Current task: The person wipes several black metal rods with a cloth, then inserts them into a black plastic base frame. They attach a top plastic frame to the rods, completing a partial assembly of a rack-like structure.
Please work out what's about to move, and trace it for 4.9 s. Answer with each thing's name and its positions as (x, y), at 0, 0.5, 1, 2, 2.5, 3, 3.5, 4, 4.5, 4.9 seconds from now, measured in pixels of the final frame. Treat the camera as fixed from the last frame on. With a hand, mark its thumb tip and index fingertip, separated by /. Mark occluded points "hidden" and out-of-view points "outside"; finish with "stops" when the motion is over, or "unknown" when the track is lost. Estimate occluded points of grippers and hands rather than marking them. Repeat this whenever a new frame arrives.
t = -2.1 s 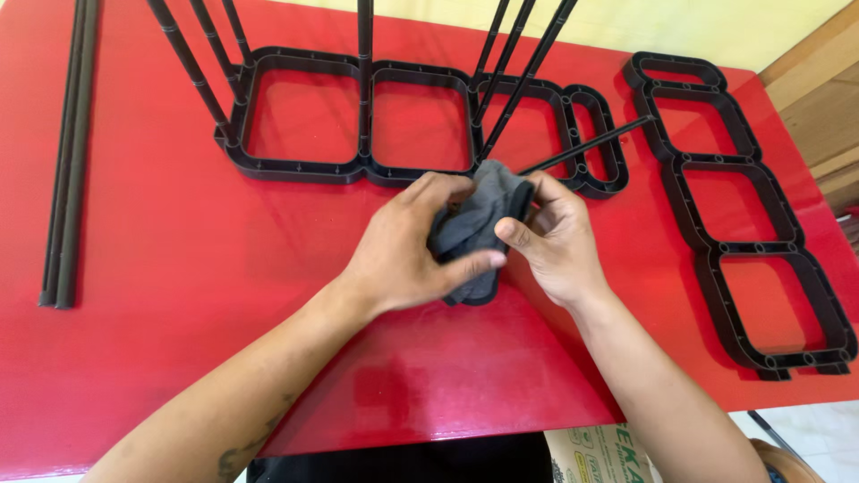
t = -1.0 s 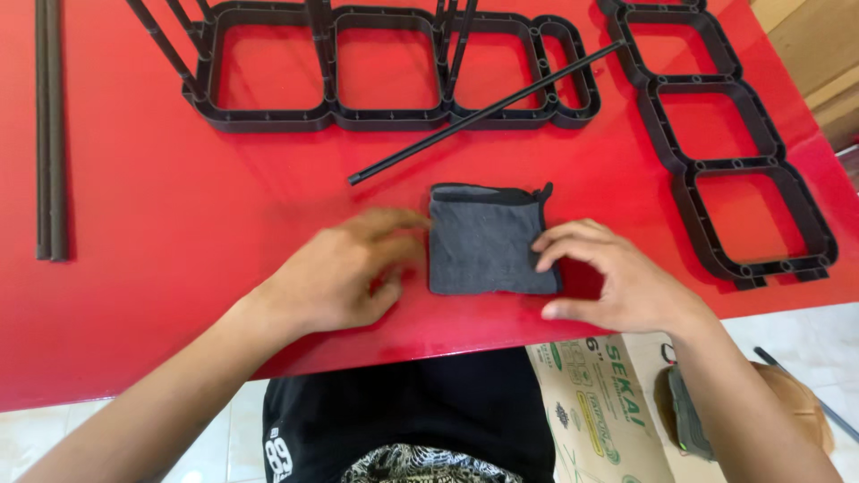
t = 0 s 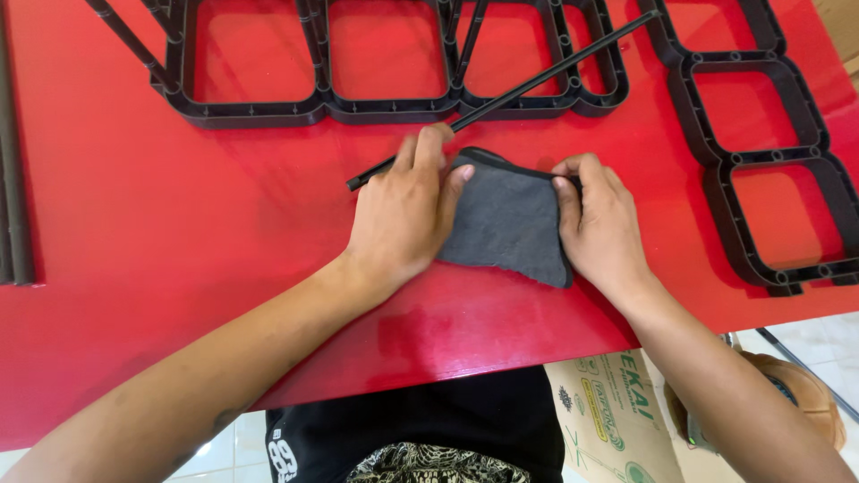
dark gray cloth: (506, 219) (500, 218) (505, 217) (517, 179) outside outside outside outside outside outside
black metal rod: (503, 101) (503, 101) (503, 101) (498, 75) outside outside outside outside outside outside
left hand: (462, 174)/(443, 141) (479, 261)/(506, 181) (475, 229)/(441, 157) (365, 152)/(368, 120) (581, 82)/outside outside outside outside outside outside
right hand: (559, 177)/(565, 168) (509, 246)/(525, 165) (520, 208)/(523, 172) (575, 153)/(520, 134) outside outside outside outside outside outside

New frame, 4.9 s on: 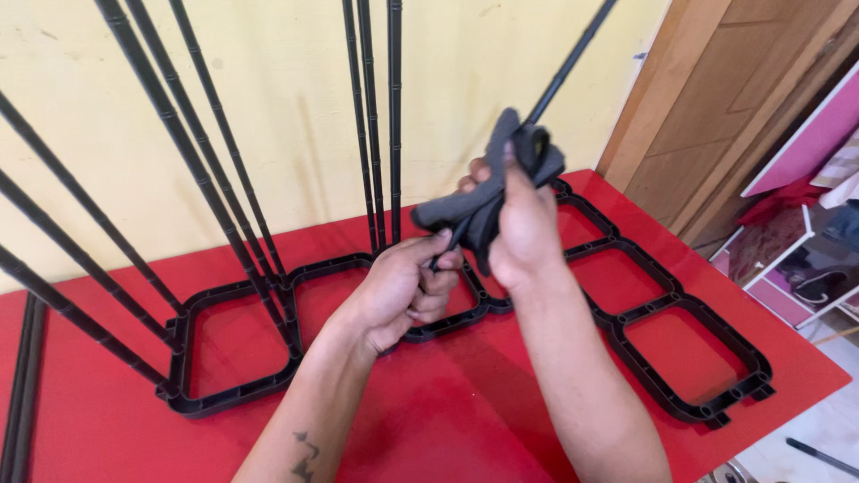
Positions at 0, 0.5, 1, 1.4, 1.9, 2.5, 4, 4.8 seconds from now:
dark gray cloth: (491, 185) (507, 186) (534, 175) (476, 193) (552, 172) (469, 196) (565, 178) (550, 173)
black metal rod: (530, 123) (571, 122) (587, 134) (558, 134) (578, 158) (529, 134) (574, 175) (575, 157)
left hand: (444, 231)/(435, 266) (464, 239)/(467, 215) (445, 232)/(442, 220) (446, 233)/(433, 227) (435, 228)/(427, 228) (433, 231)/(429, 236) (440, 235)/(427, 283) (439, 236)/(427, 286)
right hand: (511, 149)/(494, 163) (531, 156)/(506, 164) (565, 140)/(534, 152) (505, 166)/(479, 171) (586, 138)/(554, 152) (488, 168)/(465, 175) (602, 148)/(580, 149) (582, 141)/(553, 144)

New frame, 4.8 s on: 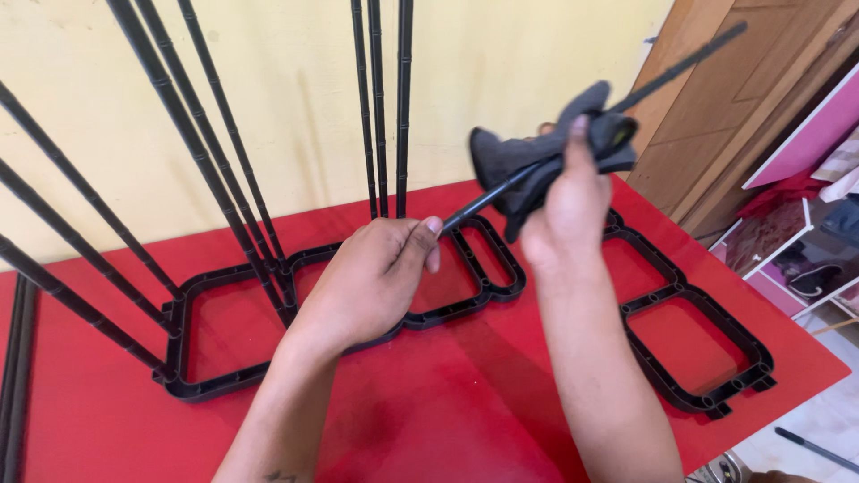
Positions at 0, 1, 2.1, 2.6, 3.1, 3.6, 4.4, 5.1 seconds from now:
dark gray cloth: (550, 154) (438, 174) (527, 134) (450, 161) (536, 168) (569, 156) (551, 157) (585, 151)
black metal rod: (577, 137) (494, 98) (536, 98) (468, 104) (588, 126) (608, 139) (599, 131) (601, 142)
left hand: (434, 220)/(421, 272) (409, 215)/(440, 217) (422, 224)/(467, 213) (428, 215)/(419, 155) (457, 254)/(500, 195) (465, 220)/(463, 181) (444, 217)/(441, 239) (433, 221)/(424, 263)
right hand: (585, 120)/(554, 123) (428, 223)/(428, 172) (473, 188)/(519, 103) (443, 188)/(434, 158) (563, 140)/(537, 139) (604, 131)/(572, 113) (582, 132)/(557, 123) (621, 120)/(599, 110)

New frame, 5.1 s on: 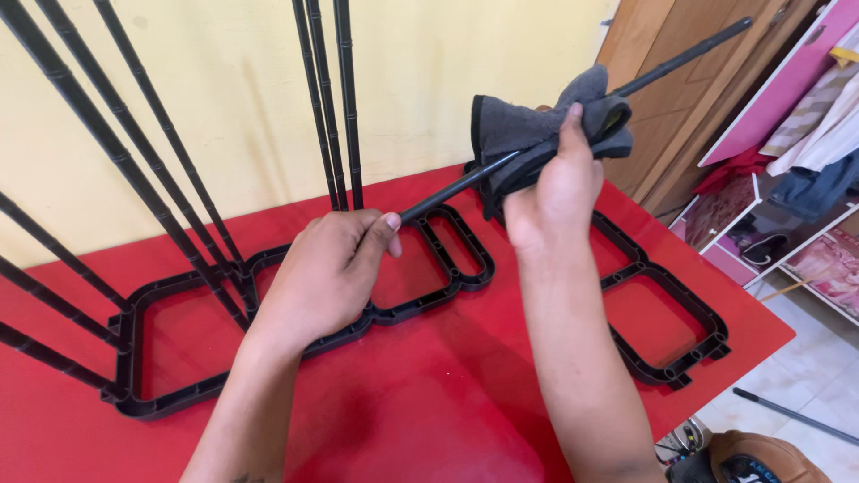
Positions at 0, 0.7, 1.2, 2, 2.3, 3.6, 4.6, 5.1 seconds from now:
dark gray cloth: (548, 138) (433, 173) (439, 166) (239, 348) (203, 403) (270, 398) (283, 351) (304, 328)
black metal rod: (561, 129) (486, 116) (482, 118) (255, 224) (204, 271) (255, 233) (263, 252) (289, 251)
left hand: (392, 215)/(385, 258) (402, 208)/(401, 252) (396, 211)/(397, 256) (230, 420)/(276, 441) outside (265, 405)/(297, 429) (281, 378)/(296, 377) (279, 378)/(298, 351)
right hand: (581, 105)/(560, 96) (456, 151)/(434, 146) (462, 156)/(439, 152) (239, 361)/(228, 379) (215, 402)/(198, 414) (285, 428)/(245, 393) (293, 369)/(265, 349) (300, 348)/(283, 322)

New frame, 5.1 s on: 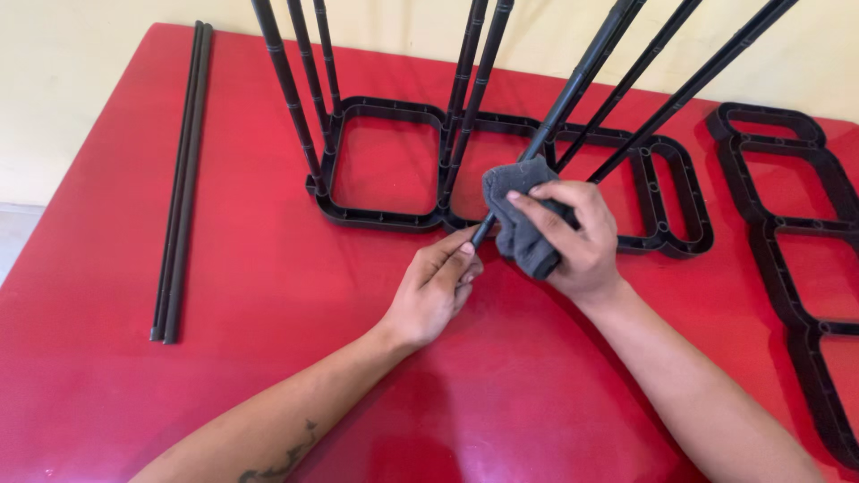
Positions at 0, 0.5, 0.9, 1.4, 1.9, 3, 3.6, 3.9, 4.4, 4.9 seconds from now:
dark gray cloth: (526, 215) (519, 225) (515, 229) (507, 239) (517, 247) (813, 226) (583, 239) (602, 225) (644, 212) (670, 217)
black metal rod: (550, 123) (568, 104) (549, 116) (550, 98) (582, 90) (686, 135) (682, 127) (701, 131) (754, 148) (775, 161)
left hand: (466, 249)/(493, 234) (469, 244)/(473, 277) (461, 238)/(463, 287) (443, 233)/(472, 273) (470, 268)/(496, 273) (562, 255)/(552, 262) (542, 241)/(553, 222) (542, 244)/(553, 221) (551, 253)/(559, 234) (559, 258)/(565, 237)
right hand: (506, 232)/(515, 199) (503, 239)/(502, 214) (508, 236)/(501, 220) (505, 247)/(489, 231) (515, 274)/(490, 255) (781, 245)/outside (568, 245)/(581, 211) (576, 242)/(579, 211) (623, 224)/(656, 185) (648, 212)/(670, 199)

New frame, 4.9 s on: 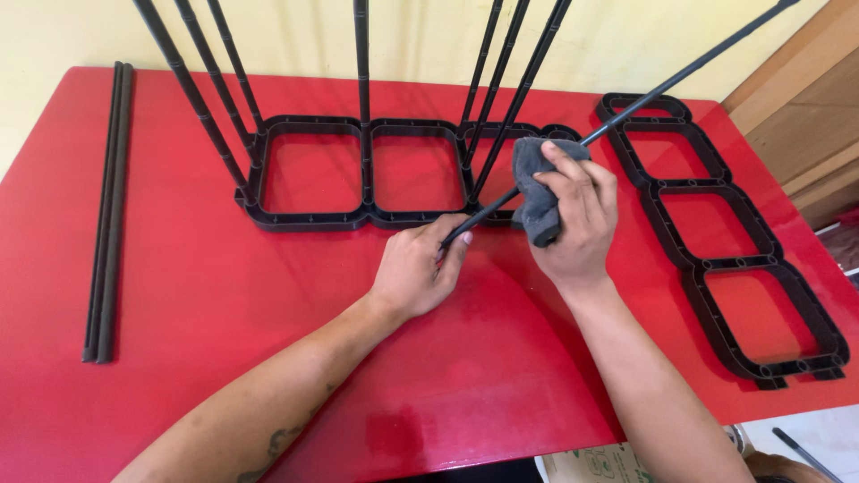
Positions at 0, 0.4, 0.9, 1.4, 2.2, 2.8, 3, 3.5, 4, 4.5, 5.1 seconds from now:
dark gray cloth: (544, 185) (482, 229) (474, 235) (475, 236) (524, 201) (500, 211) (485, 226) (463, 246) (477, 238) (466, 244) (470, 243)
black metal rod: (607, 127) (585, 129) (579, 131) (568, 133) (594, 129) (583, 120) (584, 122) (577, 131) (557, 135) stops
left hand: (465, 236)/(469, 217) (453, 239)/(447, 230) (449, 240)/(449, 229) (451, 236)/(451, 224) (453, 240)/(462, 216) (457, 236)/(463, 221) (427, 221)/(469, 228) (403, 238)/(440, 189) (398, 235)/(436, 186) (400, 228)/(434, 188) (410, 222)/(442, 192)
right hand: (529, 184)/(539, 170) (473, 235)/(469, 209) (471, 245)/(464, 219) (475, 237)/(470, 215) (506, 201)/(513, 175) (489, 217)/(496, 188) (477, 232)/(478, 205) (462, 254)/(453, 231) (470, 250)/(467, 223) (462, 253)/(454, 229) (468, 249)/(459, 226)

